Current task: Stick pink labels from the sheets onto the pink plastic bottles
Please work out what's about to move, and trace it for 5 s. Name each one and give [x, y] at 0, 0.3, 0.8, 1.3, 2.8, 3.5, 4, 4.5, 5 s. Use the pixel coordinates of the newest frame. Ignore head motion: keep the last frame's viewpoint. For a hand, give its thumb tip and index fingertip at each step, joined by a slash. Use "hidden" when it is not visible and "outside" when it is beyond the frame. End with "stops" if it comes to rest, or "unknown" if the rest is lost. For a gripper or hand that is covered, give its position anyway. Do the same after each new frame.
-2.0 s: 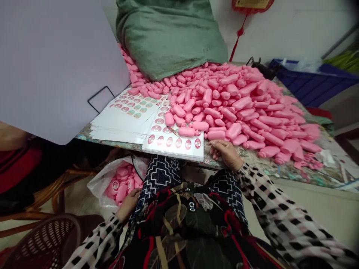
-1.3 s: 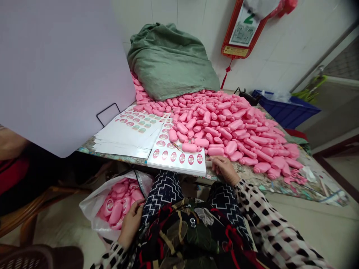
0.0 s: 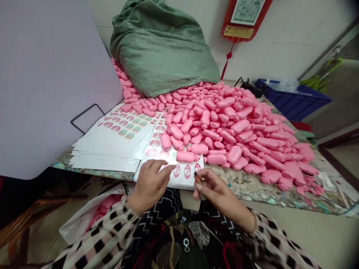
pink plastic bottle: [185, 156] [190, 156] [194, 177] [183, 198] [193, 169] [193, 169] [189, 173] [180, 164] [185, 162]
pink oval label: [197, 169] [197, 169] [197, 169] [197, 169] [197, 169] [197, 169] [200, 168] [196, 163] [188, 162]
thin metal peeling tool: [199, 182] [229, 204] [212, 174] [205, 179] [203, 167] [202, 167] [204, 167] [200, 161] [193, 159]
left hand: [168, 174]/[174, 166] [189, 162]/[188, 155] [196, 176]/[197, 175] [196, 199]/[195, 192] [196, 176]/[197, 162] [197, 180]/[199, 159] [196, 182]/[195, 162] [177, 148]/[190, 152] [179, 144]/[194, 146]
right hand: [197, 185]/[196, 181] [230, 205]/[226, 198] [214, 176]/[212, 171] [210, 180]/[205, 189] [206, 166]/[205, 168] [203, 166]/[205, 170] [209, 169]/[209, 170] [202, 162]/[204, 163] [195, 160]/[199, 161]

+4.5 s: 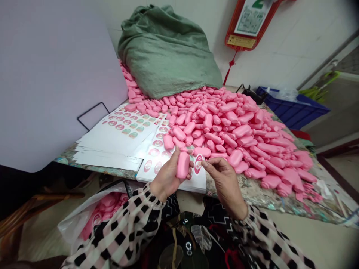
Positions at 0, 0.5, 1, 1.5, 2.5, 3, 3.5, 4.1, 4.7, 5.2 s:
pink plastic bottle: [183, 164] [188, 163] [188, 163] [188, 163] [188, 167] [189, 174] [107, 217] hidden hidden hidden
pink plastic bottle: [202, 152] [202, 152] [202, 152] [202, 152] [202, 152] [202, 152] [202, 152] [192, 153] [181, 175] [180, 175]
pink oval label: [198, 164] [192, 163] [191, 163] [190, 163] [189, 165] [190, 173] hidden hidden hidden hidden
thin metal peeling tool: [203, 162] [196, 160] [195, 160] [194, 160] [203, 159] [201, 173] [199, 186] hidden hidden hidden
left hand: [181, 148]/[193, 153] [183, 144]/[197, 147] [184, 143]/[198, 148] [183, 144]/[198, 148] [198, 172]/[196, 166] [200, 180]/[194, 171] [113, 211]/[107, 202] [183, 173]/[185, 163] [183, 180]/[185, 170] [182, 181]/[182, 167]
right hand: [204, 163]/[206, 164] [198, 160]/[202, 162] [198, 160]/[201, 162] [197, 160]/[200, 163] [204, 159]/[204, 158] [194, 169]/[195, 169] [198, 185]/[197, 188] [193, 161]/[191, 149] [198, 167]/[198, 168] [196, 169]/[196, 171]

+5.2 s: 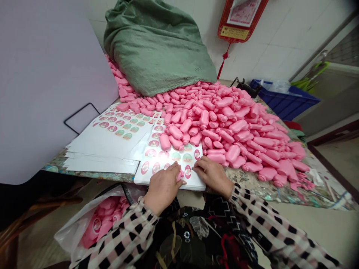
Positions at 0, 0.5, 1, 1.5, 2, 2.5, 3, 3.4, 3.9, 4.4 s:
pink plastic bottle: [179, 175] [181, 173] [180, 174] [177, 168] [185, 166] [186, 167] [184, 172] [191, 175] [153, 208] hidden
pink oval label: [187, 172] [187, 172] [189, 173] [190, 164] [187, 165] [188, 164] [188, 163] [192, 168] [152, 207] hidden
thin metal peeling tool: hidden hidden [193, 171] [195, 161] [193, 160] [193, 159] [194, 169] [195, 176] [195, 183] hidden
left hand: [182, 181]/[181, 167] [184, 182]/[185, 164] [184, 182]/[185, 163] [173, 142]/[188, 148] [180, 140]/[196, 147] [182, 141]/[195, 150] [196, 177]/[195, 155] [195, 188]/[197, 159] [166, 219]/[155, 183] [128, 209]/[128, 197]
right hand: [195, 168]/[195, 169] [192, 169]/[196, 171] [196, 172]/[196, 175] [200, 161]/[202, 163] [199, 160]/[199, 163] [198, 159]/[198, 162] [199, 166]/[198, 164] [194, 167]/[200, 153] [196, 184]/[192, 178] [217, 164]/[216, 160]

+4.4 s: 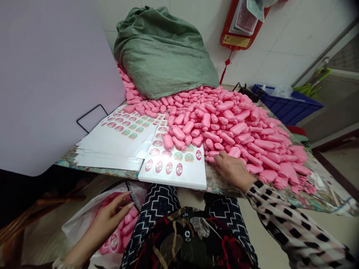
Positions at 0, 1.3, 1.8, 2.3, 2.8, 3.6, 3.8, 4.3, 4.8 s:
pink plastic bottle: [213, 158] [170, 174] [172, 170] [171, 170] [166, 170] [175, 171] [174, 174] [163, 192] hidden
pink oval label: [179, 170] [179, 170] [179, 170] [180, 167] [176, 167] [179, 172] [177, 171] [163, 190] hidden
thin metal peeling tool: hidden hidden hidden [185, 166] [181, 164] [194, 167] [197, 167] [204, 168] hidden
left hand: [132, 203]/[132, 193] [174, 178]/[174, 165] [176, 179]/[179, 163] [176, 179]/[178, 161] [161, 147]/[179, 152] [183, 160]/[188, 154] [187, 180]/[187, 161] [172, 190]/[170, 179] [125, 212]/[124, 195]
right hand: [218, 164]/[217, 160] [187, 167]/[187, 169] [183, 167]/[186, 170] [185, 166]/[187, 170] [183, 164]/[187, 167] [185, 168]/[188, 172] [190, 168]/[192, 169] [203, 169]/[200, 167] [230, 153]/[240, 147]

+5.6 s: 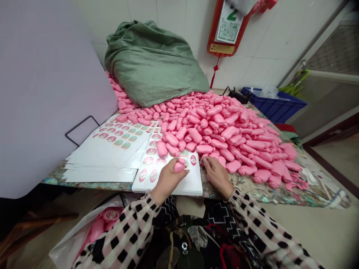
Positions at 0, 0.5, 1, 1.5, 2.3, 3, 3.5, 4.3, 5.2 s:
pink plastic bottle: [179, 166] [188, 161] [189, 159] [190, 159] [179, 160] [183, 168] [184, 169] [147, 195] [142, 176]
pink oval label: [193, 160] [193, 160] [193, 160] [193, 159] [192, 158] [185, 166] [186, 165] [151, 191] [148, 176]
thin metal peeling tool: hidden hidden hidden hidden [197, 156] [189, 163] hidden hidden [170, 175]
left hand: [188, 169]/[185, 166] [192, 167]/[189, 164] [193, 168]/[192, 158] [193, 168]/[193, 155] [177, 145]/[187, 149] [179, 150]/[189, 154] [193, 165]/[191, 159] [160, 195]/[157, 180] [158, 181]/[151, 167]
right hand: [205, 160]/[202, 159] [201, 158]/[201, 159] [201, 158]/[200, 160] [198, 157]/[199, 159] [199, 156]/[200, 158] [192, 163]/[194, 165] [193, 164]/[194, 166] [175, 172]/[172, 172] [172, 175]/[172, 177]

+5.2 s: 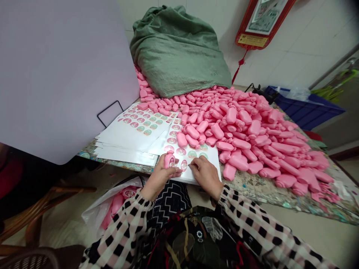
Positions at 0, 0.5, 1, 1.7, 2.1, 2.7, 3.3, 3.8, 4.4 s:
pink plastic bottle: [169, 161] [170, 161] [170, 161] [146, 190] hidden hidden hidden hidden hidden
pink plastic bottle: [181, 140] [181, 140] [181, 140] [181, 140] [181, 140] [189, 145] [200, 152] [209, 151] [209, 152]
pink oval label: [172, 162] [171, 162] [172, 162] [146, 188] hidden hidden hidden hidden hidden
pink oval label: [184, 165] [184, 165] [185, 163] [223, 159] [220, 162] [224, 168] [216, 152] [214, 152] [213, 152]
thin metal peeling tool: [190, 165] [189, 164] [189, 163] [226, 159] [223, 162] [227, 168] [221, 151] [218, 150] [217, 150]
left hand: [181, 168]/[173, 154] [180, 168]/[173, 155] [179, 169]/[174, 155] [159, 186]/[155, 176] [147, 179]/[146, 172] unknown
right hand: [192, 165]/[191, 167] [188, 164]/[191, 167] [191, 163]/[193, 167] [227, 161]/[229, 162] [225, 163]/[227, 165] [229, 169]/[230, 172] [224, 151]/[226, 155] [223, 151]/[224, 154] [221, 151]/[222, 153]

